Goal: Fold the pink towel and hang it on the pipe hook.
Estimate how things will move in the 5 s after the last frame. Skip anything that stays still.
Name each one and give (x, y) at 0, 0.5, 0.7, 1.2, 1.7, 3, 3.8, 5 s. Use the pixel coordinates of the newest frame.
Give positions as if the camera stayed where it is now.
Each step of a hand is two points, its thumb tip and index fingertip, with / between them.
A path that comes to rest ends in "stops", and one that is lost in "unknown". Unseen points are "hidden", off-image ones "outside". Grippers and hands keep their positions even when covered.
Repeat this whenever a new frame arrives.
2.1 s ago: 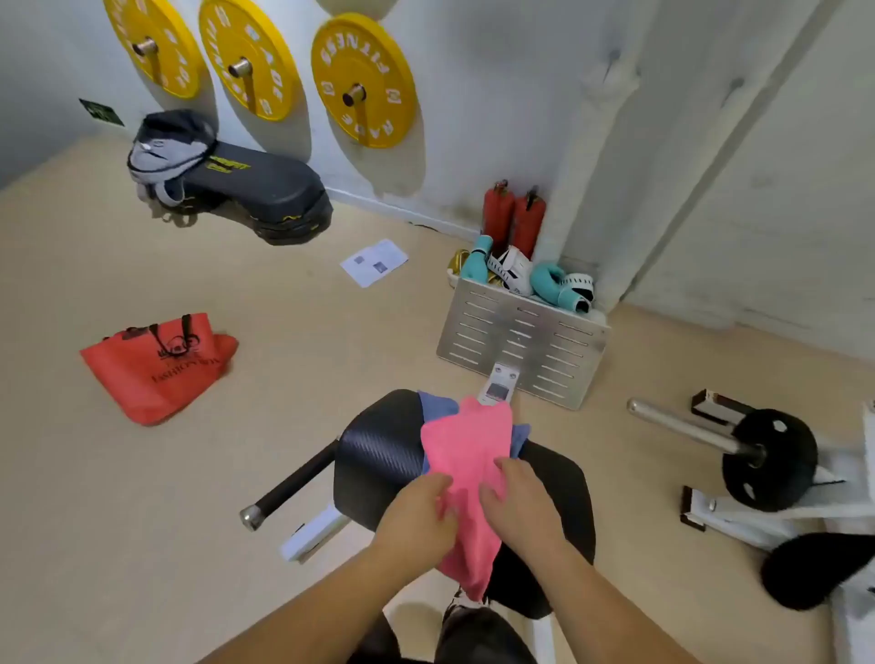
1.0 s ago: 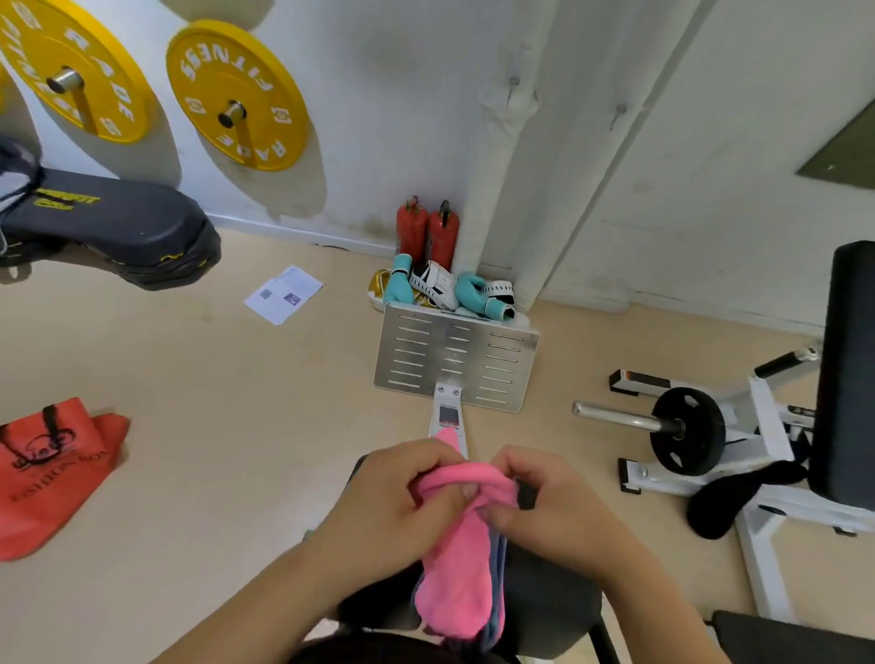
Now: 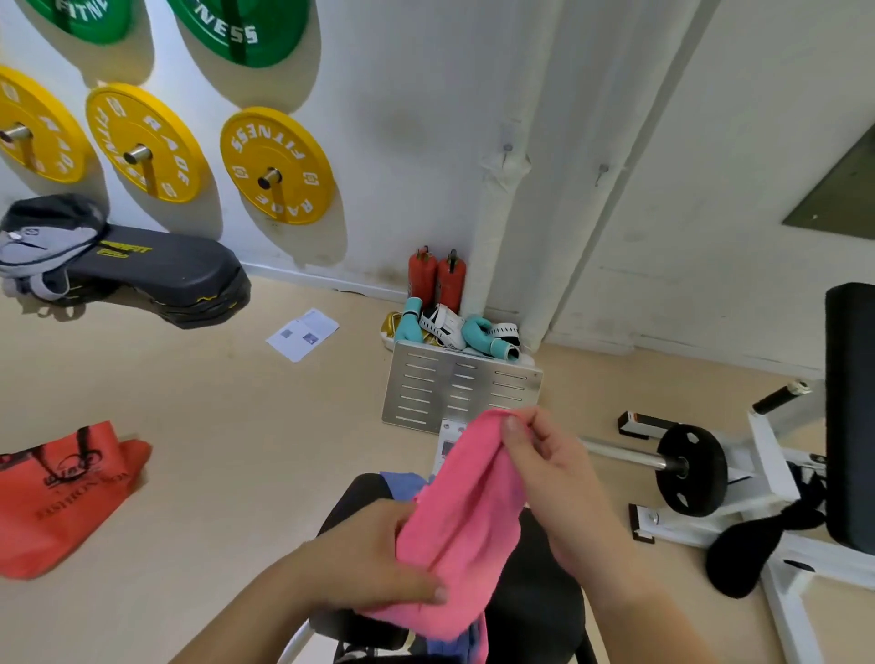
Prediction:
pink towel: (462, 523) (478, 362) (492, 321) (445, 493) outside (471, 606) (459, 566) (519, 615)
left hand: (447, 591)/(442, 558) (392, 320)/(401, 328) (389, 298)/(400, 286) (333, 464)/(356, 470) (321, 631)/outside (411, 523)/(402, 541) (413, 499)/(415, 503) (387, 556)/(382, 559)
right hand: (505, 422)/(489, 428) (637, 293)/(628, 296) (684, 274)/(671, 279) (562, 503)/(551, 494) outside (577, 578)/(565, 568) (528, 533)/(523, 533) (660, 612)/(663, 620)

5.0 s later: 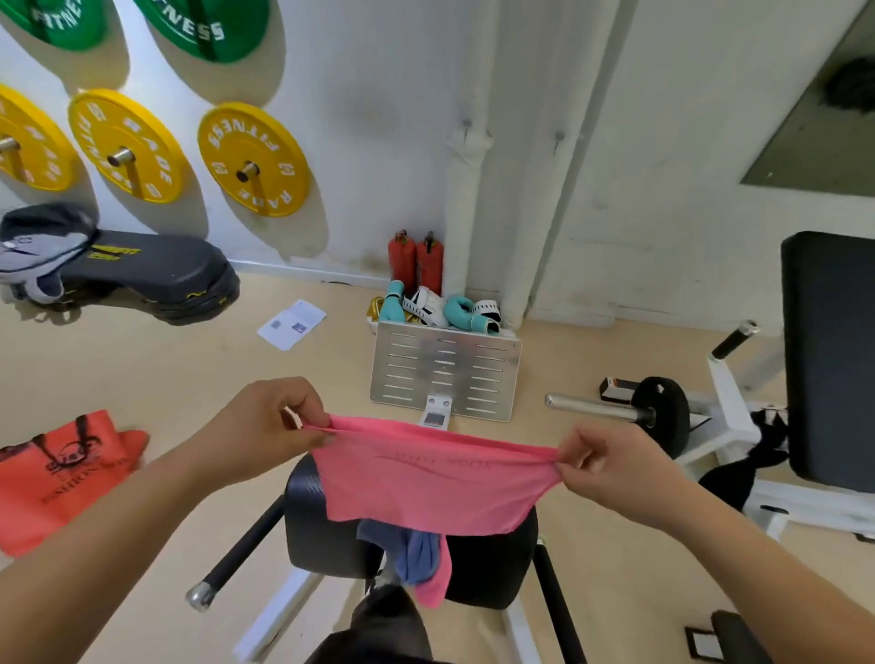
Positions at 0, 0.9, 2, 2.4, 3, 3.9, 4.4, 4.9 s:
pink towel: (437, 476) (444, 365) (407, 515) (414, 478) (413, 475) (366, 468) (291, 467) (300, 474)
left hand: (324, 438)/(316, 434) (341, 314)/(342, 315) (298, 553)/(309, 560) (330, 451)/(335, 457) (350, 440)/(358, 436) (295, 421)/(289, 429) (269, 426)/(261, 432) (339, 478)/(335, 480)
right hand: (563, 472)/(562, 474) (583, 319)/(571, 316) (503, 573)/(499, 575) (496, 471)/(493, 476) (484, 455)/(479, 455) (446, 460)/(447, 462) (371, 480)/(372, 472) (363, 485)/(362, 477)

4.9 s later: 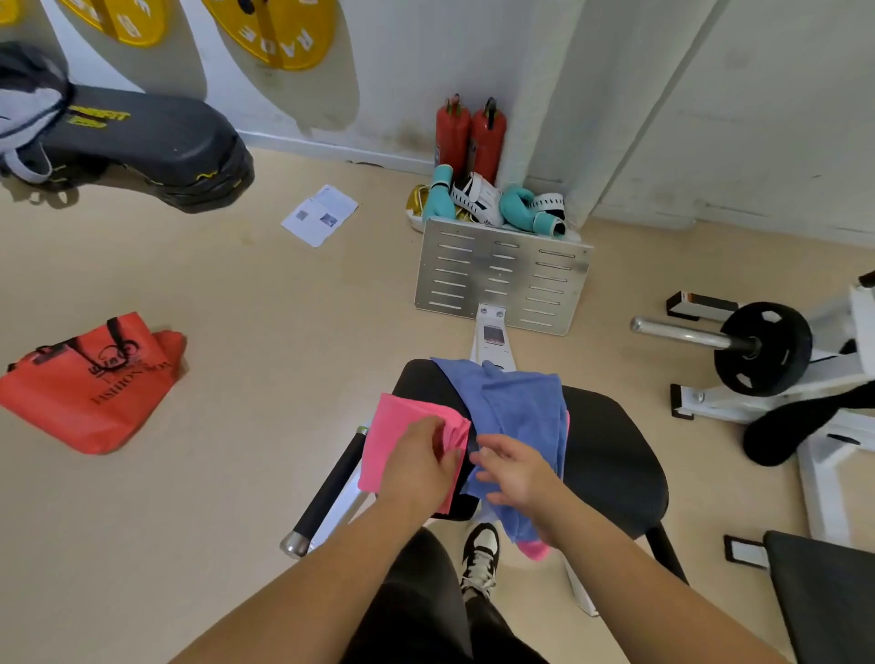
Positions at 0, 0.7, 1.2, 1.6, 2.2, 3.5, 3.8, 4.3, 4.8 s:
pink towel: (403, 438) (420, 444) (415, 423) (435, 460) (368, 548) outside outside outside outside
left hand: (450, 445)/(447, 447) (392, 440)/(383, 433) (381, 427)/(373, 406) (394, 415)/(400, 410) (283, 532)/(318, 531) outside outside outside outside
right hand: (478, 452)/(474, 442) (453, 429)/(455, 393) (423, 379)/(424, 371) (481, 451)/(475, 421) (436, 494)/(418, 507) outside outside outside outside

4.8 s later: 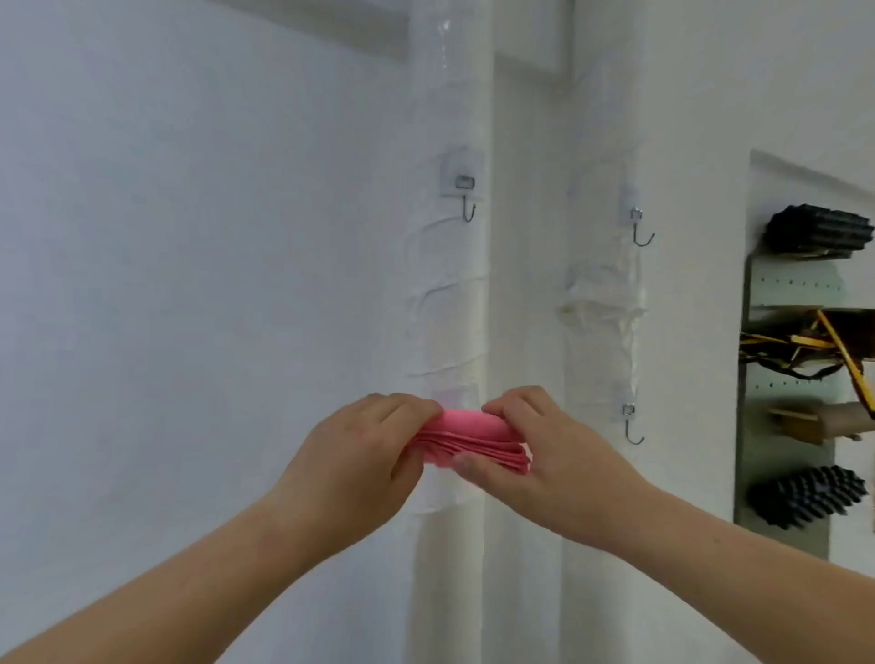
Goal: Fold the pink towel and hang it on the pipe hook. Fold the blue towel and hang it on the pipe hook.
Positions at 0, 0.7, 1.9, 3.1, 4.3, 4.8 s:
pink towel: (469, 440) (492, 149) (471, 226) (457, 225) hidden hidden
left hand: (411, 450)/(437, 420) (451, 139)/(479, 122) (440, 231)/(461, 216) (418, 264)/(446, 219) outside unknown
right hand: (459, 464)/(476, 421) (532, 156)/(533, 137) (451, 201)/(473, 203) (444, 209)/(481, 202) outside unknown

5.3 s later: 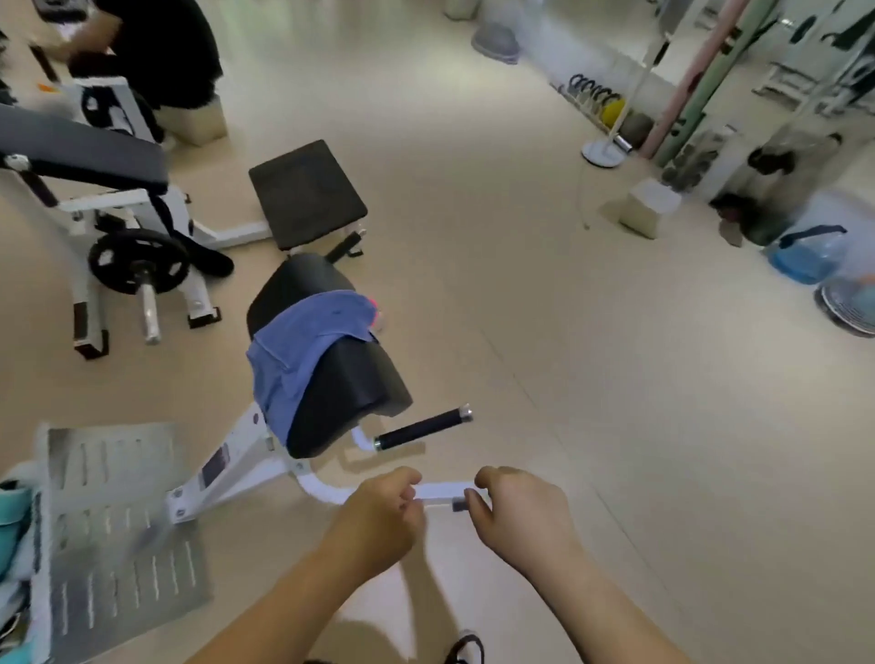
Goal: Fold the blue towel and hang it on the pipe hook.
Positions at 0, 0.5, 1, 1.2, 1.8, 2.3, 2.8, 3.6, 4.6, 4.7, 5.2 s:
blue towel: (301, 349) (301, 349) (301, 349) (301, 349) (301, 349) (301, 349) (329, 336) (301, 304) (248, 315) (276, 318) (352, 295)
left hand: (412, 496)/(419, 473) (519, 391)/(517, 381) (463, 302)/(453, 297) (454, 285)/(443, 282) (418, 299)/(408, 297) (381, 324)/(361, 319) (336, 281)/(339, 276) (302, 218)/(285, 217) (292, 292)/(287, 266) (319, 300)/(313, 275) (427, 253)/(420, 238)
right hand: (471, 484)/(479, 489) (575, 366)/(578, 380) (483, 252)/(489, 262) (463, 241)/(473, 246) (401, 261)/(415, 256) (346, 262)/(357, 260) (343, 283)/(344, 279) (242, 220)/(253, 216) (233, 157)/(231, 153) (264, 174)/(268, 178) (362, 165)/(374, 178)

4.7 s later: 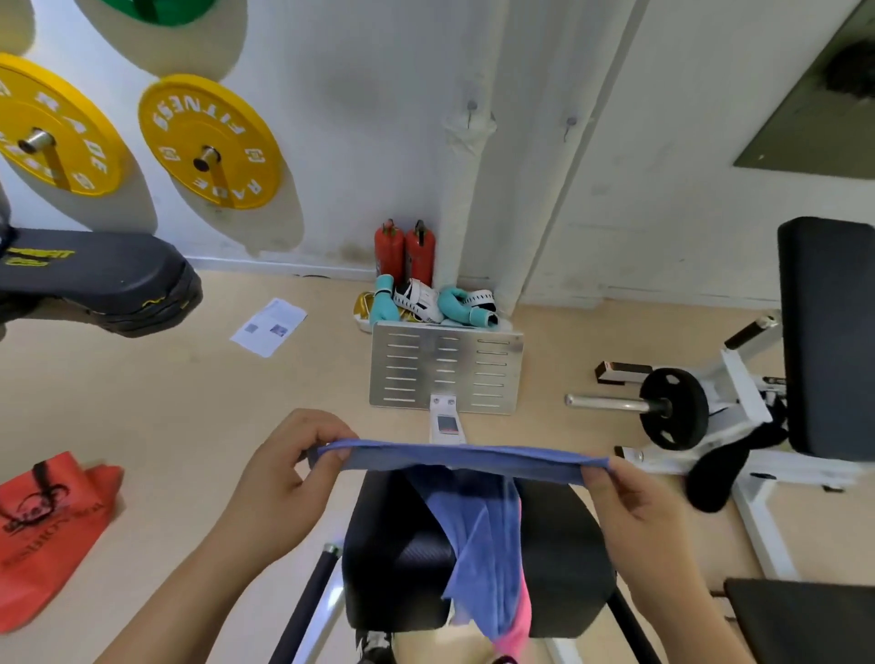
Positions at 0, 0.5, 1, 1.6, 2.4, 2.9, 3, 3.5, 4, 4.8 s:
blue towel: (462, 461) (486, 596) outside (484, 577) (465, 557) (466, 564) (469, 562) (471, 552) (494, 559) (498, 431)
left hand: (335, 449)/(358, 449) outside outside (395, 540)/(406, 548) (403, 459)/(411, 463) (411, 472)/(413, 475) (412, 472)/(415, 475) (404, 464)/(413, 460) (407, 520)/(408, 525) (398, 462)/(414, 462)
right hand: (589, 466)/(569, 465) outside outside (601, 538)/(596, 542) (541, 478)/(540, 483) (523, 484)/(528, 487) (524, 484)/(531, 486) (533, 476)/(539, 478) (607, 524)/(609, 524) (744, 512)/(753, 511)

